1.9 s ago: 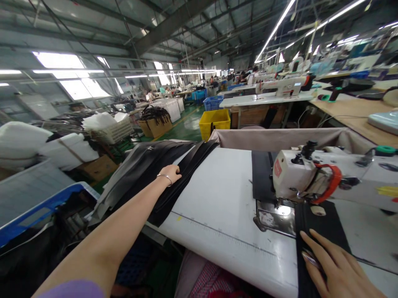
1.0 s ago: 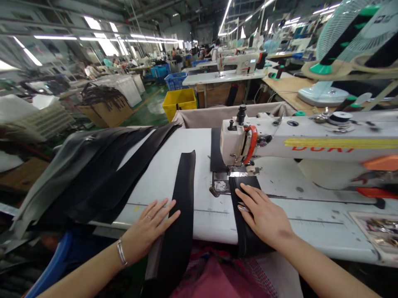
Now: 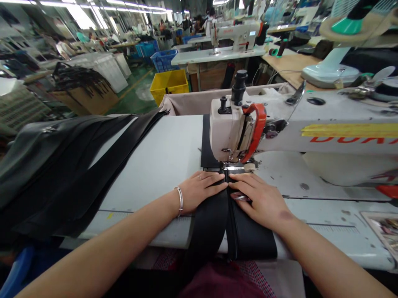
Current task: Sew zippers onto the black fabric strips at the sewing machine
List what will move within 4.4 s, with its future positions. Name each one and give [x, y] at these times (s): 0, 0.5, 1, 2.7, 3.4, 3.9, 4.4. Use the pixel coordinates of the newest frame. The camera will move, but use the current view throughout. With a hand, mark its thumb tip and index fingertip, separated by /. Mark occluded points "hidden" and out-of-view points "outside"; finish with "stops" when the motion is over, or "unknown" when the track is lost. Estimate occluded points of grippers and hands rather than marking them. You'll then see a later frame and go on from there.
plain black fabric strip: [208, 225] [207, 226] [206, 226] [208, 213] [208, 213] hidden hidden
black fabric strip with zipper tape: [250, 234] [250, 233] [249, 233] [247, 219] [244, 173] stops
black zippered panel with metal sliders: [207, 141] [207, 141] [207, 141] hidden [209, 242] [245, 251] [235, 237]
small metal thread snips: [240, 197] [240, 197] [237, 193] hidden [309, 273] [342, 273] [378, 273]
right hand: [239, 196]/[230, 187] [239, 196]/[230, 187] [236, 191]/[230, 183] [232, 163]/[233, 162] [274, 273]/[274, 252] unknown

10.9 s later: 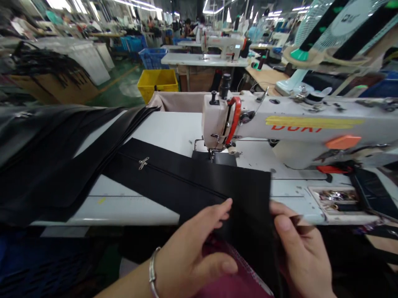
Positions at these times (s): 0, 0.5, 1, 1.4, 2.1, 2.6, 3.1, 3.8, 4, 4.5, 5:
black zippered panel with metal sliders: [202, 188] [179, 186] stops
small metal thread snips: [297, 222] [221, 229] [211, 232] [207, 230] [208, 233] [209, 234] [206, 231] [206, 233] [206, 231] [204, 231] [208, 230]
left hand: [229, 258]/[229, 204] [194, 219]/[199, 234] [195, 229]/[209, 231] [194, 229]/[207, 235] [199, 232]/[200, 251] [195, 230]/[201, 247] [194, 231]/[199, 248] [194, 230]/[200, 247] [193, 230]/[200, 246] [193, 231]/[197, 249] [193, 230]/[198, 245]
right hand: [268, 219]/[256, 208] [221, 237]/[215, 219] [222, 243]/[210, 225] [219, 239]/[207, 222] [220, 243]/[205, 225] [220, 245]/[208, 225] [218, 245]/[205, 225] [218, 246]/[206, 226] [218, 245]/[205, 224] [219, 244]/[205, 227] [219, 242]/[208, 222]

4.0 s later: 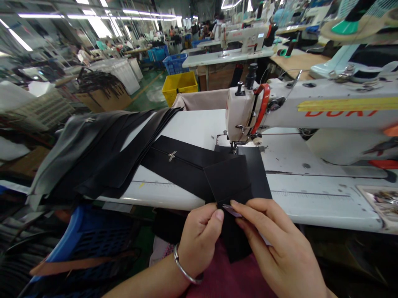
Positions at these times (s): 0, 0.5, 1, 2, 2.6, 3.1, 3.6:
black zippered panel with metal sliders: [204, 171] [204, 170] [204, 170] [208, 171] [211, 171] [215, 173] [226, 177]
small metal thread snips: [234, 211] [233, 211] [236, 211] [246, 243] [307, 228] [321, 238] [330, 278]
left hand: [222, 210]/[227, 226] [222, 211]/[225, 228] [221, 210]/[226, 226] [230, 196]/[230, 220] [241, 202]/[255, 219] [253, 213]/[252, 226] [281, 207]/[272, 223]
right hand: [247, 224]/[234, 204] [248, 224]/[233, 206] [248, 223]/[236, 203] [243, 233]/[240, 214] [276, 218]/[271, 219] [282, 228]/[275, 223] [337, 286]/[304, 269]

